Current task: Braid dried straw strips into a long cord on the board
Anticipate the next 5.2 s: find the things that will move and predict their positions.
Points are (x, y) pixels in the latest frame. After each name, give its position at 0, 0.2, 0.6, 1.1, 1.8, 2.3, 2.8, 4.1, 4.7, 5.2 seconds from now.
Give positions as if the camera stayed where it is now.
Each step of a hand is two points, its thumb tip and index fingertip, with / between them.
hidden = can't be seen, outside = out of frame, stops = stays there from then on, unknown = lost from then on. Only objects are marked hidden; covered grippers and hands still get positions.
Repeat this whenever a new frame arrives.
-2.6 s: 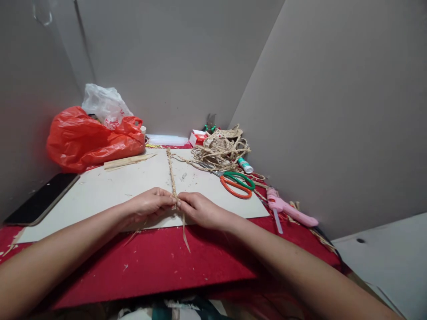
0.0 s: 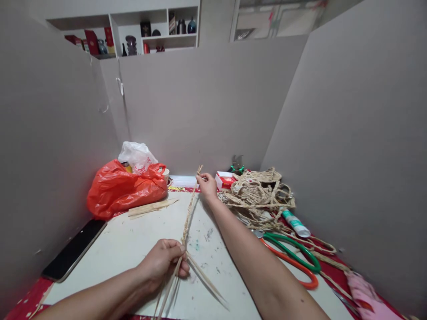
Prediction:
braided straw cord: (189, 218) (184, 208) (181, 196) (180, 194) (165, 199) (167, 196) (169, 199) (169, 196) (174, 194) (199, 177)
left hand: (187, 247)/(185, 259) (181, 229)/(180, 239) (184, 210)/(182, 217) (178, 207)/(176, 214) (166, 202)/(166, 210) (167, 203)/(166, 211) (170, 204)/(169, 214) (168, 201)/(169, 208) (166, 200)/(164, 209) (171, 204)/(171, 208)
right hand: (197, 176)/(198, 178) (201, 171)/(202, 177) (197, 176)/(200, 178) (189, 186)/(193, 186) (168, 203)/(171, 203) (170, 203)/(166, 191) (173, 200)/(165, 192) (172, 195)/(167, 194) (190, 182)/(189, 178) (238, 146)/(238, 142)

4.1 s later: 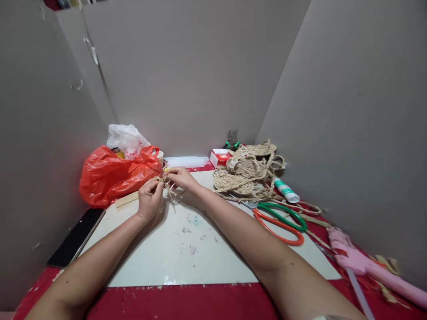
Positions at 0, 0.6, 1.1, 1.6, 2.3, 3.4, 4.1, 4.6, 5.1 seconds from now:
braided straw cord: (165, 180) (170, 176) (194, 156) (195, 181) (183, 185) (185, 186) (195, 195) stops
left hand: (164, 184)/(166, 191) (162, 184)/(161, 192) (167, 187)/(168, 191) (177, 193)/(176, 199) (184, 199)/(185, 206) (180, 193)/(184, 202) (182, 209)/(185, 214) (184, 208)/(189, 210) (185, 207)/(186, 212)
right hand: (167, 178)/(163, 178) (185, 163)/(184, 159) (234, 118)/(234, 114) (273, 138)/(273, 138) (189, 181)/(191, 182) (194, 187)/(195, 186) (200, 194)/(194, 194) (189, 199)/(189, 198) (193, 196)/(202, 199)

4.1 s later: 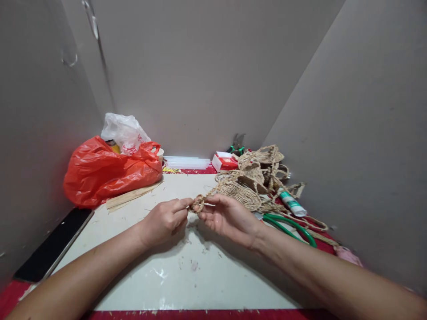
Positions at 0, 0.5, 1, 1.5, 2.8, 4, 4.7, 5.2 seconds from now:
braided straw cord: (198, 204) (193, 202) (195, 204) (201, 211) (193, 189) (190, 184) (188, 186) (189, 187)
bundle of woven straw pieces and rope: (254, 178) (254, 178) (254, 178) (254, 178) (254, 178) (256, 188) (250, 180) (253, 178)
left hand: (183, 219)/(186, 225) (185, 218)/(190, 219) (185, 216)/(186, 222) (191, 225)/(195, 226) (194, 202)/(192, 208) (189, 190)/(193, 189) stops
right hand: (205, 203)/(198, 203) (192, 208)/(191, 206) (197, 205)/(207, 209) (199, 221)/(207, 223) (193, 172)/(198, 175) (243, 185)/(237, 185) (272, 210)/(263, 192) (335, 136)/(325, 133)

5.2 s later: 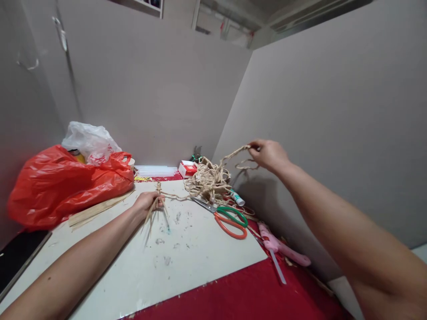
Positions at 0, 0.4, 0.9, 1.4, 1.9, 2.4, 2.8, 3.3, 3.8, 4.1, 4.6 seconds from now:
bundle of woven straw pieces and rope: (209, 180) (209, 180) (207, 182) (207, 182) (218, 167) (206, 171) (211, 177) stops
left hand: (161, 196)/(163, 194) (160, 196)/(163, 195) (161, 196)/(163, 195) (161, 197)/(164, 194) (162, 196)/(164, 196) (161, 197)/(165, 198) (162, 197)/(163, 197) (161, 197)/(162, 201) stops
right hand: (250, 150)/(246, 148) (278, 97)/(277, 92) (231, 165)/(228, 160) (216, 189)/(211, 188) (229, 152)/(229, 152) (216, 151)/(213, 149) (162, 191)/(166, 199) (160, 203)/(160, 201) (162, 202)/(164, 203) (163, 200)/(165, 203) (160, 197)/(165, 200)

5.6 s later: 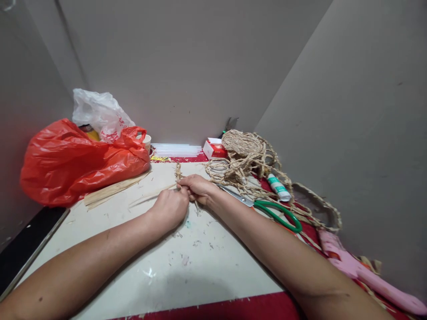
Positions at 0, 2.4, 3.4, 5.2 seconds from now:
wide dried husk strip: (112, 190) (97, 200) (109, 200) (93, 202)
right hand: (175, 183)/(182, 185) (105, 194)/(107, 195) (93, 187)/(91, 190) (85, 193)/(86, 194)

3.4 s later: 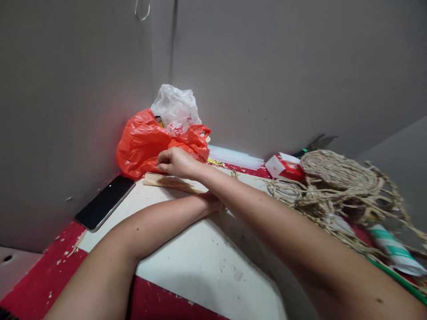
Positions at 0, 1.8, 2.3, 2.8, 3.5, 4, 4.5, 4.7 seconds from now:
wide dried husk strip: (170, 181) (158, 178) (163, 146) (232, 260) (233, 247) (205, 250) stops
thin straw strand: hidden hidden (175, 174) (192, 227) (192, 227) (187, 222) (371, 176) (282, 230)
right hand: (161, 166)/(158, 168) (155, 169)/(155, 169) (167, 143)/(169, 142) (253, 221)/(251, 217) (239, 221)/(246, 221) (198, 217)/(203, 216) (316, 188)/(326, 192) (267, 218)/(270, 223)

